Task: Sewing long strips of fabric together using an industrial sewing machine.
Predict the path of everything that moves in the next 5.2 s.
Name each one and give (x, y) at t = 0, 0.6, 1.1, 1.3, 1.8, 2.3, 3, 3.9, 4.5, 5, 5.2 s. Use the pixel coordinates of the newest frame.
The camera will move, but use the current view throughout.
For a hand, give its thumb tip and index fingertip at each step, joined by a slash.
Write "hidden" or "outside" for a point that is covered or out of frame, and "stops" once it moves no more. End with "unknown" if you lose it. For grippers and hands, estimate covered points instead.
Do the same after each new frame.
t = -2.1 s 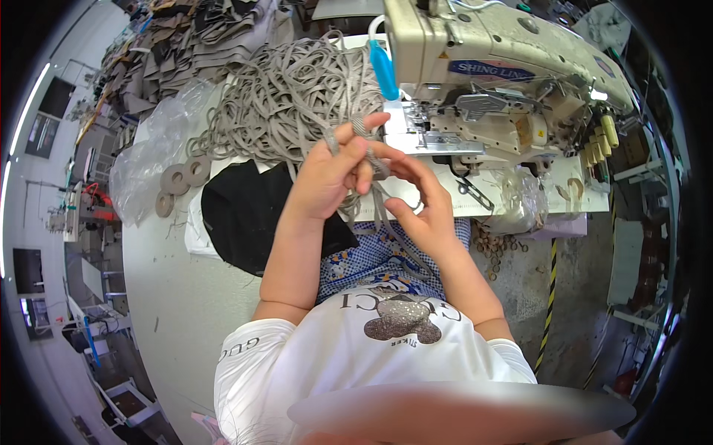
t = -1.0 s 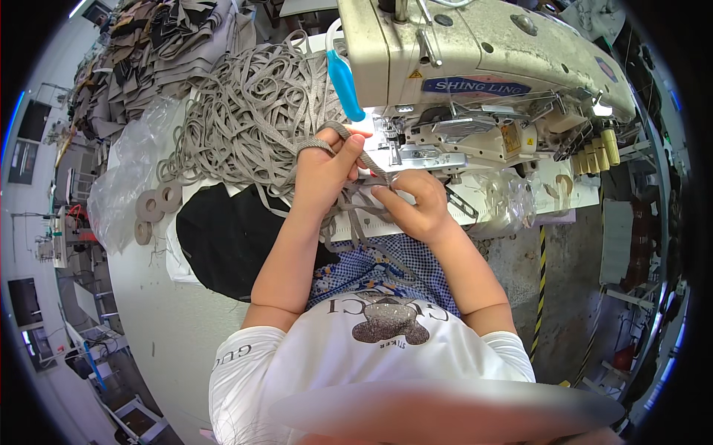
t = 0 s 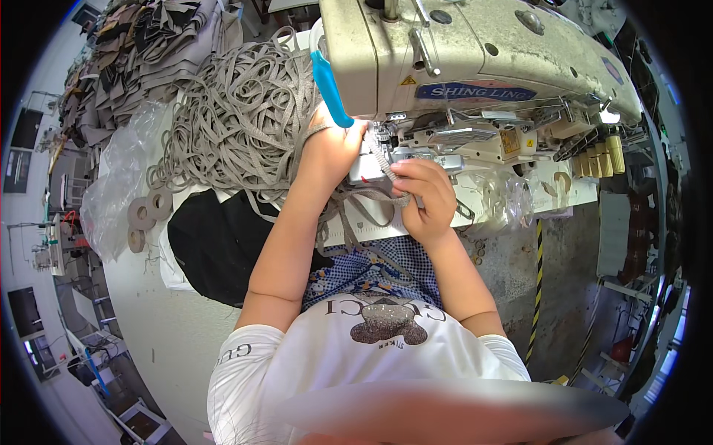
grey fabric strip: (381, 158) (386, 154) (386, 151) (386, 152) (387, 151) (387, 150) (388, 148) (388, 148) (386, 146) (379, 139) (344, 125)
left hand: (362, 122)/(356, 124) (372, 108)/(369, 91) (372, 107)/(373, 101) (373, 109)/(372, 99) (372, 107)/(370, 98) (377, 111)/(372, 100) (374, 112)/(371, 102) (375, 109)/(368, 97) (377, 108)/(373, 97) (358, 97)/(355, 93) (325, 92)/(329, 93)
right hand: (403, 186)/(402, 182) (397, 175)/(394, 171) (397, 174)/(393, 168) (397, 175)/(394, 169) (394, 171)/(393, 165) (393, 174)/(392, 170) (391, 177)/(390, 171) (396, 172)/(392, 165) (394, 172)/(390, 164) (393, 169)/(386, 160) (383, 182)/(375, 172)

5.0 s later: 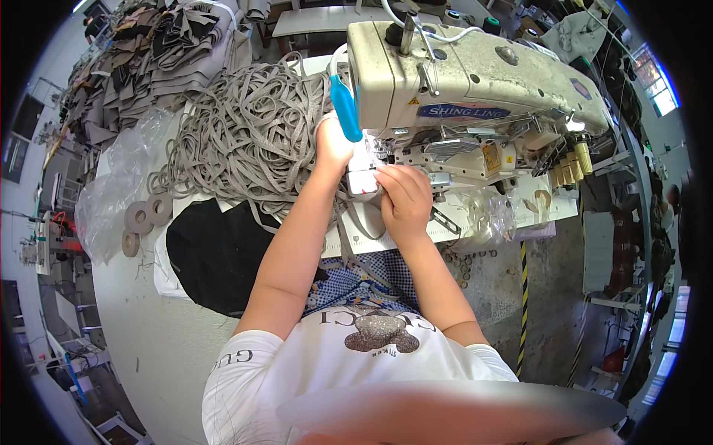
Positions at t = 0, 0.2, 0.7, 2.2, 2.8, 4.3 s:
grey fabric strip: (377, 159) (346, 145) (315, 177) (253, 164) (248, 179) (327, 224)
black thread snips: (446, 221) (446, 221) (446, 221) (441, 217) (324, 205) (440, 214)
left hand: (358, 121)/(355, 117) (329, 115)/(333, 116) (291, 133)/(284, 137) (212, 163)/(207, 164) (183, 181)/(178, 186) (286, 183)/(353, 162)
right hand: (389, 185)/(383, 175) (380, 196)/(373, 186) (347, 252)/(339, 246) (444, 220)/(446, 215) (329, 195)/(312, 199) (382, 229)/(379, 203)

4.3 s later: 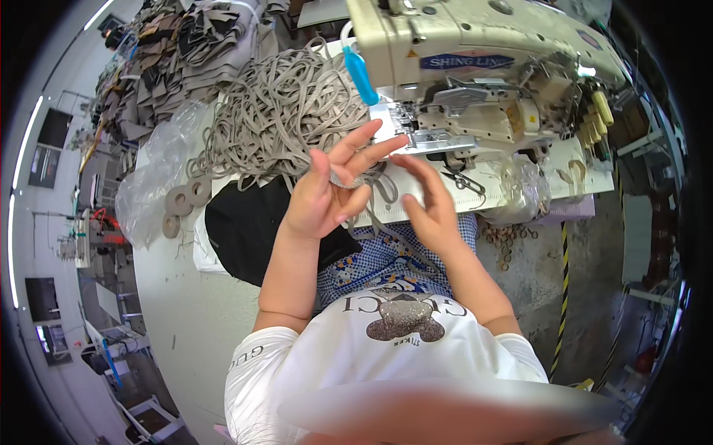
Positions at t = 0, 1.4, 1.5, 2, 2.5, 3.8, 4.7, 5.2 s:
grey fabric strip: (348, 180) (372, 166) (373, 166) (380, 158) (401, 152) (409, 145) stops
left hand: (305, 142)/(370, 123) (355, 151)/(360, 160) (356, 158)/(361, 168) (360, 135)/(363, 142) (382, 114)/(376, 117) (390, 103)/(390, 91) unknown
right hand: (408, 193)/(403, 166) (406, 188)/(400, 165) (410, 183)/(402, 162) (410, 199)/(397, 177) (429, 192)/(420, 177) (418, 183)/(413, 169) stops

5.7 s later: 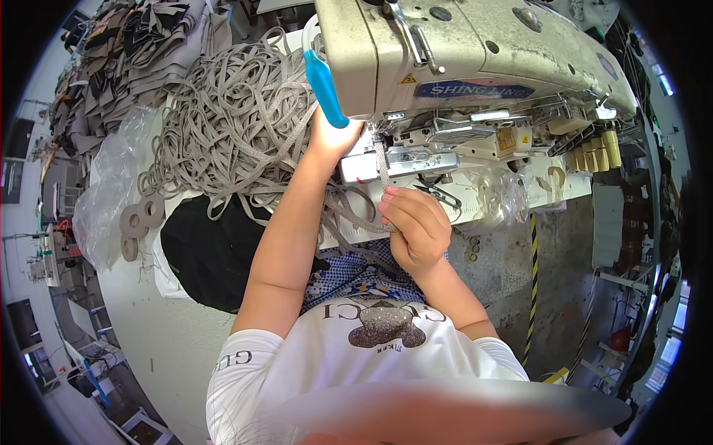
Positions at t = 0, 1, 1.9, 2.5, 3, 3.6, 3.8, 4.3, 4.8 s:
grey fabric strip: (381, 161) (381, 154) (381, 150) (379, 144) (329, 118) (286, 186) (285, 179) (268, 174) (268, 174)
left hand: (368, 106)/(362, 90) (362, 103)/(360, 91) (365, 103)/(363, 93) (370, 105)/(365, 91) (302, 97)/(308, 102) (216, 141)/(223, 163) (216, 146)/(219, 167) (209, 151)/(212, 171) (209, 157)/(209, 172)
right hand: (395, 217)/(388, 204) (398, 196)/(388, 185) (395, 180)/(384, 169) unknown

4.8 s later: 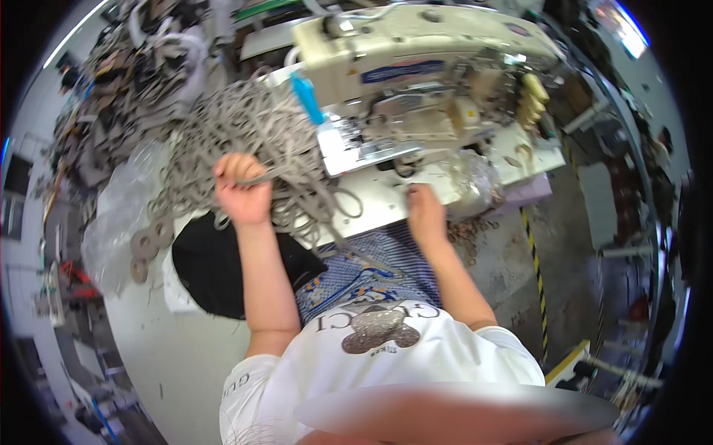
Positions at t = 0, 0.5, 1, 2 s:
grey fabric strip: (267, 176) (277, 178) (276, 179) (328, 136)
black thread snips: (410, 191) (336, 196) (320, 179) (417, 190)
left hand: (220, 164)/(219, 176) (221, 168)/(221, 180) (222, 170)/(221, 183) (335, 136)/(335, 123)
right hand: (413, 194)/(411, 191) (344, 194)/(328, 205) (331, 178)/(316, 191) (423, 196)/(421, 186)

